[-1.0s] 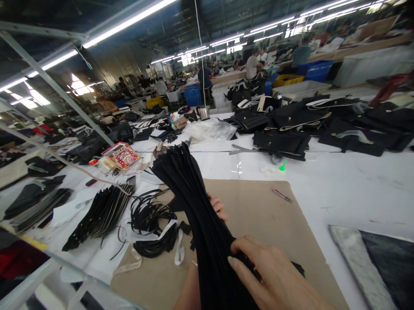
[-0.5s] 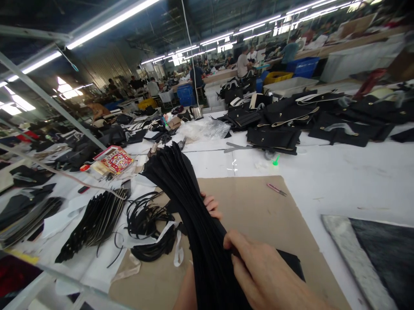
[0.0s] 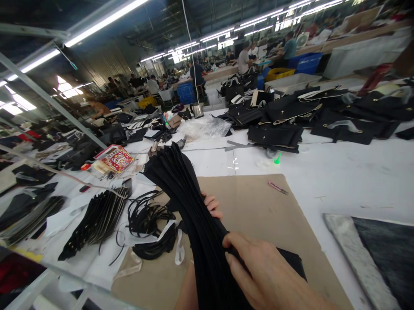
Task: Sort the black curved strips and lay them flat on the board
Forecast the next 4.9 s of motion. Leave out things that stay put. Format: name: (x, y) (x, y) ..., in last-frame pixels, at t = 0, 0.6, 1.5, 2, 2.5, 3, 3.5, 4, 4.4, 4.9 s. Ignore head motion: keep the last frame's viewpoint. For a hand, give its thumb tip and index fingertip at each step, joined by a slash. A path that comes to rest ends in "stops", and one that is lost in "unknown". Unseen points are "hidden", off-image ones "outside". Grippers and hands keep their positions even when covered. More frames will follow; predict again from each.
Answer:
right hand: (232, 254)/(223, 259) (235, 254)/(222, 255) (236, 252)/(219, 240) (239, 259)/(222, 257) (236, 268)/(224, 266) (233, 256)/(223, 262) (237, 251)/(224, 245) (237, 251)/(225, 244) (236, 250)/(220, 239) (237, 255)/(223, 251)

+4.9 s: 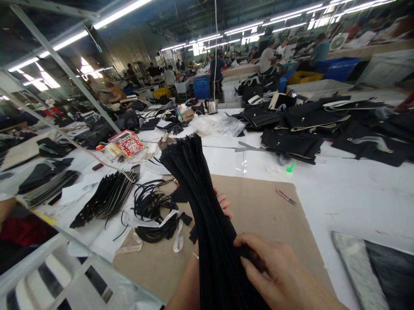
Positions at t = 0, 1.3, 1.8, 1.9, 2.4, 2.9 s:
right hand: (246, 255)/(230, 248) (254, 259)/(235, 250) (256, 264)/(241, 262) (254, 260)/(241, 262) (249, 263)/(240, 262) (252, 265)/(239, 266)

